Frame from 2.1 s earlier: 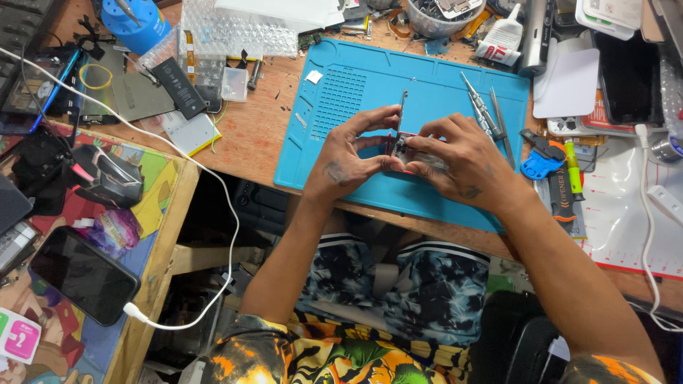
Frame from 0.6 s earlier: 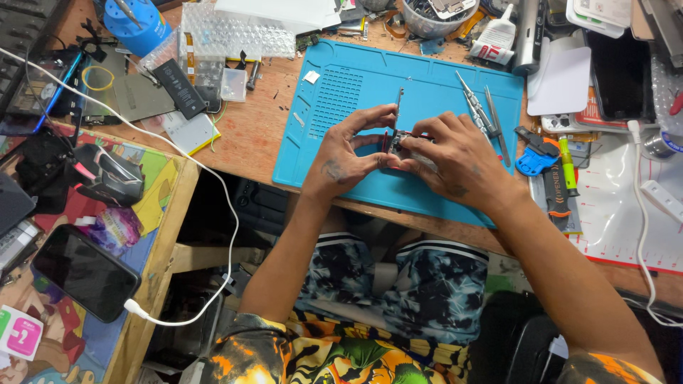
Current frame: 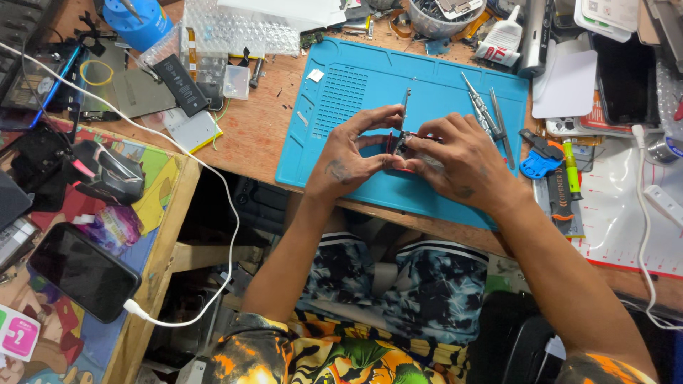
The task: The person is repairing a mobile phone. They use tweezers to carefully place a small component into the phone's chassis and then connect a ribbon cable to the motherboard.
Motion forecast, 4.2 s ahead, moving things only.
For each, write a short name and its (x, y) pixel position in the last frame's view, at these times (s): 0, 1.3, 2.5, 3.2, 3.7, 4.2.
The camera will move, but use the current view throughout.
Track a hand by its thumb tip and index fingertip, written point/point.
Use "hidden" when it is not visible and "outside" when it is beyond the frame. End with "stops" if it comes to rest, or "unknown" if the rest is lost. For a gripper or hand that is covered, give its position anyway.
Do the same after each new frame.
right hand: (411, 168)/(409, 144) outside outside outside outside (387, 31)/outside

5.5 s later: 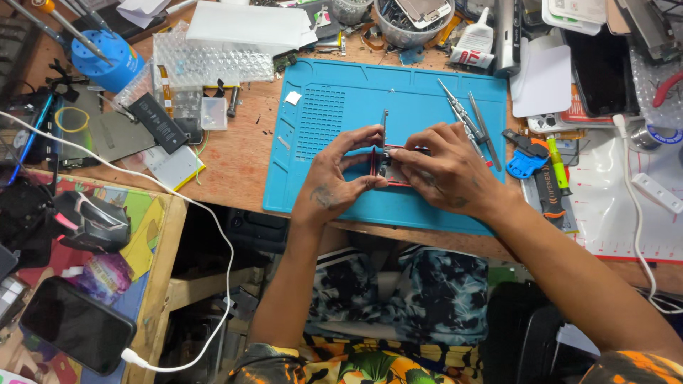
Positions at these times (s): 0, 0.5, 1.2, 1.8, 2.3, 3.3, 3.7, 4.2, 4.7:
right hand: (404, 174)/(392, 156) (398, 175)/(391, 156) (393, 179)/(394, 161) (393, 177)/(396, 157) (391, 176)/(393, 158) (391, 177)/(394, 162) (390, 179)/(394, 161) (390, 180)/(395, 160) (395, 174)/(392, 148)

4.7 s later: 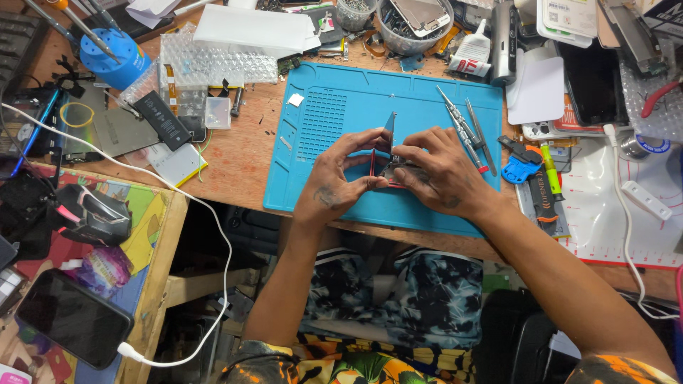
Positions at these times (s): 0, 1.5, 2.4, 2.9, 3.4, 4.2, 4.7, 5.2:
right hand: (396, 177)/(395, 152) (398, 179)/(392, 165) (395, 179)/(392, 161) (396, 179)/(391, 160) (398, 179)/(391, 158) (393, 178)/(393, 155) (382, 187)/(394, 162) (387, 186)/(395, 159)

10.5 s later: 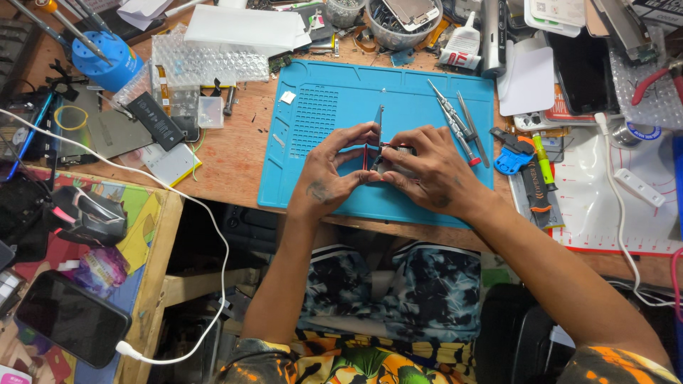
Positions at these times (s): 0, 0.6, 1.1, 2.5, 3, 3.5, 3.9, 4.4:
right hand: (386, 181)/(383, 155) (395, 171)/(385, 153) (402, 172)/(387, 147) (393, 174)/(389, 158) (387, 176)/(387, 157) stops

